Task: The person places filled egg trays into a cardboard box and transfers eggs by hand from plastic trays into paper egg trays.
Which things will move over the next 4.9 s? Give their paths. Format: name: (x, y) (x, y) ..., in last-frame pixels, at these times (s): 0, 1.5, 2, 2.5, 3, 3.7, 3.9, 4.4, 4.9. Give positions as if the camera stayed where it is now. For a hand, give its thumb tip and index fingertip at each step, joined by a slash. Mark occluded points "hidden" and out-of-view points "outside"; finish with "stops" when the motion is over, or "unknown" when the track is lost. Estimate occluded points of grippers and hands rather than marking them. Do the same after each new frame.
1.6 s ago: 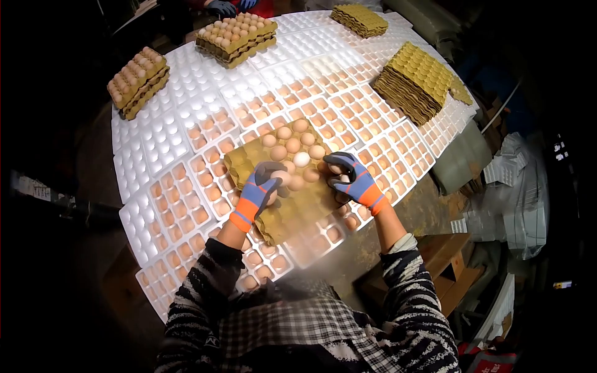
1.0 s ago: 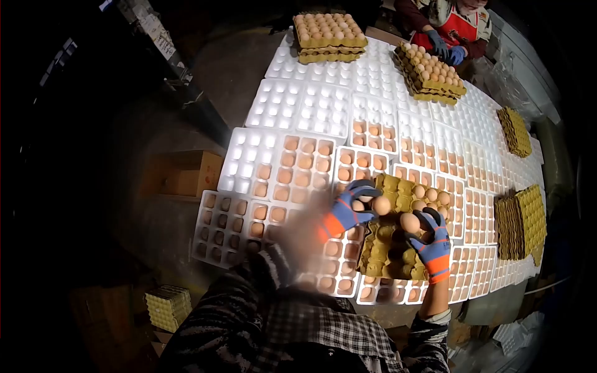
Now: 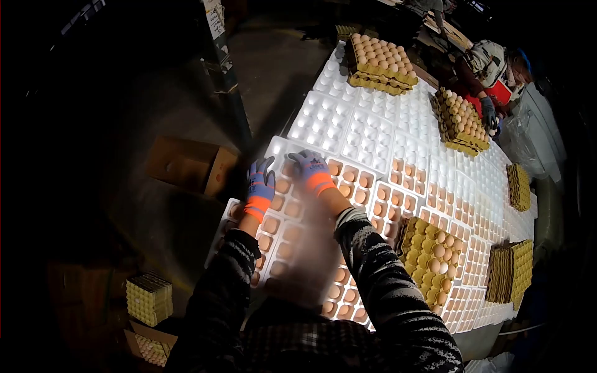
left hand: (273, 175)/(273, 162) (447, 253)/(449, 247) (443, 245)/(449, 232) (408, 210)/(408, 192) (282, 158)/(280, 143) (300, 117)/(295, 104) (307, 128)/(307, 118) (306, 140)/(306, 124) (320, 144)/(314, 123)
right hand: (294, 170)/(292, 156) (458, 262)/(463, 258) (455, 259)/(458, 253) (457, 258)/(459, 254) (342, 182)/(346, 166) (310, 152)/(308, 147) (312, 158)/(313, 153) (341, 143)/(337, 132) (444, 272)/(454, 261)

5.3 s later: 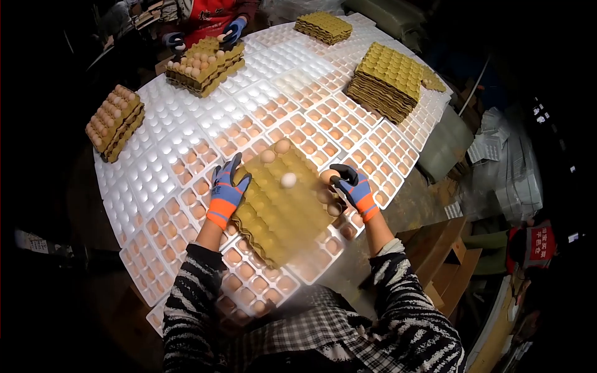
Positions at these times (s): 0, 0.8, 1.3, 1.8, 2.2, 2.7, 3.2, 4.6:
yellow paper egg tray: (280, 200) (280, 200) (280, 200) (280, 200) (280, 200) (280, 200) (278, 198) (471, 98)
white egg: (289, 180) (289, 180) (289, 180) (289, 180) (289, 180) (289, 180) (290, 170) (476, 94)
left hand: (247, 178)/(238, 156) (287, 154)/(274, 143) (173, 191)/(163, 182) (147, 196)/(137, 189) (153, 202)/(138, 194) (149, 201)/(143, 189) outside (455, 105)/(454, 99)
right hand: (332, 180)/(332, 168) (342, 217)/(330, 201) (208, 187)/(195, 168) (156, 179)/(154, 174) (141, 191)/(138, 183) (295, 197)/(278, 170) (333, 208)/(323, 200) (480, 110)/(480, 103)

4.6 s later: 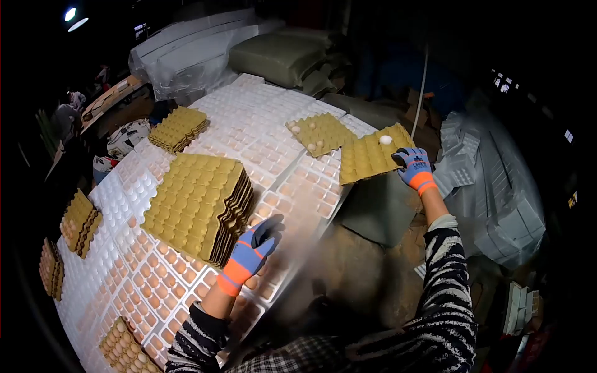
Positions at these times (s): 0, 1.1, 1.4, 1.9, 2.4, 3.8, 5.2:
yellow paper egg tray: (375, 155) (371, 119) (343, 84) (158, 169) (147, 245) (208, 133) (164, 204)
yellow paper tray with a few eggs: (321, 133) (306, 121) (259, 94) (112, 275) (129, 308) (140, 287) (140, 287)
white egg: (385, 140) (385, 107) (361, 70) (155, 127) (135, 233) (137, 297) (137, 297)
left hand: (277, 237)/(281, 218) (290, 130)/(285, 131) (239, 123)/(234, 121) (118, 309)/(113, 307) (129, 311)/(110, 310) (135, 353)/(121, 341) outside
right hand: (398, 171)/(396, 157) (403, 132)/(401, 123) (385, 106)/(383, 95) (193, 189)/(162, 176) (134, 266)/(115, 270) (192, 201)/(177, 176) (127, 289)/(108, 273)

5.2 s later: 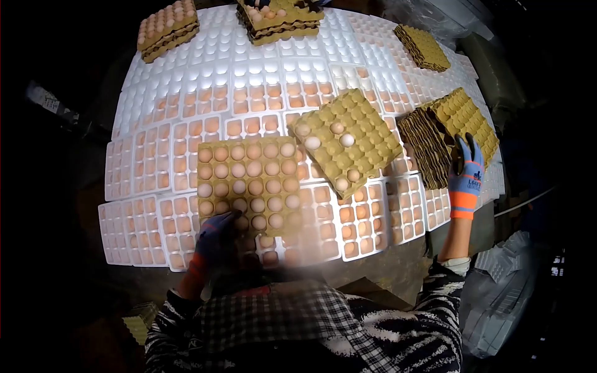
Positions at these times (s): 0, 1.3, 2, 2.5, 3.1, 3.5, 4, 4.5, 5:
left hand: (235, 238)/(234, 214) (271, 191)/(277, 176) (258, 174)/(263, 154) (237, 71)/(242, 64) (272, 76)/(276, 63) (260, 121)/(265, 102) (239, 151)/(246, 134) (245, 161)/(248, 147) (229, 149)/(231, 129)
right hand: (455, 166)/(455, 140) (296, 198)/(296, 178) (272, 78)/(274, 69) (248, 63)/(246, 53) (295, 71)/(298, 56) (288, 153)/(280, 138) (291, 170)/(288, 153) (273, 150)/(264, 147) (224, 87)/(225, 72)

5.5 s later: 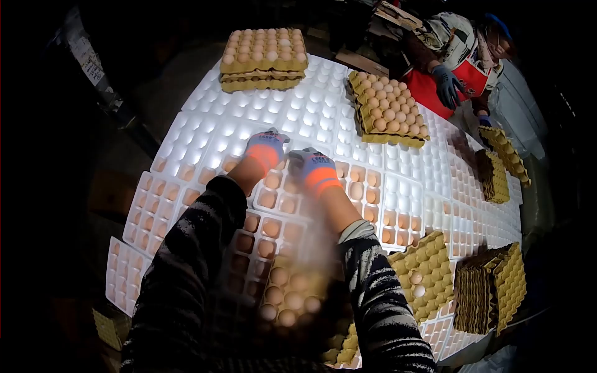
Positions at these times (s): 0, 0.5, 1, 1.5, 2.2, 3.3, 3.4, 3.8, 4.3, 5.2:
left hand: (281, 152)/(284, 142) (313, 152)/(319, 135) (299, 175)/(304, 167) (299, 180)/(303, 154) unknown
right hand: (295, 162)/(294, 153) (362, 163)/(362, 148) (356, 192)/(352, 186) (322, 294)/(323, 274) (275, 286)/(281, 274) (295, 312)/(300, 298) (291, 312)/(297, 292) (257, 154)/(260, 145) (272, 134)/(273, 134) (335, 303)/(333, 284)

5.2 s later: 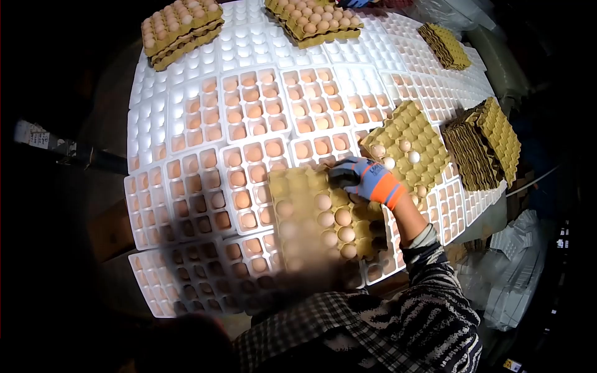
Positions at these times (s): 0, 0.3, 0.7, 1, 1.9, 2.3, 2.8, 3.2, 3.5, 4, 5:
left hand: (184, 233)/(148, 212) (325, 219)/(333, 197) (327, 209)/(332, 197) (285, 205)/(283, 181) (283, 233)/(281, 215) (172, 192)/(158, 179) (142, 143)/(139, 134) (133, 137)/(129, 128) (169, 192)/(164, 176) (297, 254)/(300, 232) (306, 255)/(305, 235)
right hand: (339, 187)/(328, 170) (345, 229)/(344, 217) (362, 205)/(366, 189) (384, 209)/(379, 191) (306, 202)/(301, 176) (180, 126)/(175, 117) (146, 137)/(143, 128) (152, 122)/(143, 110) (294, 171)/(281, 155) (340, 246)/(334, 225) (338, 272)/(336, 260)

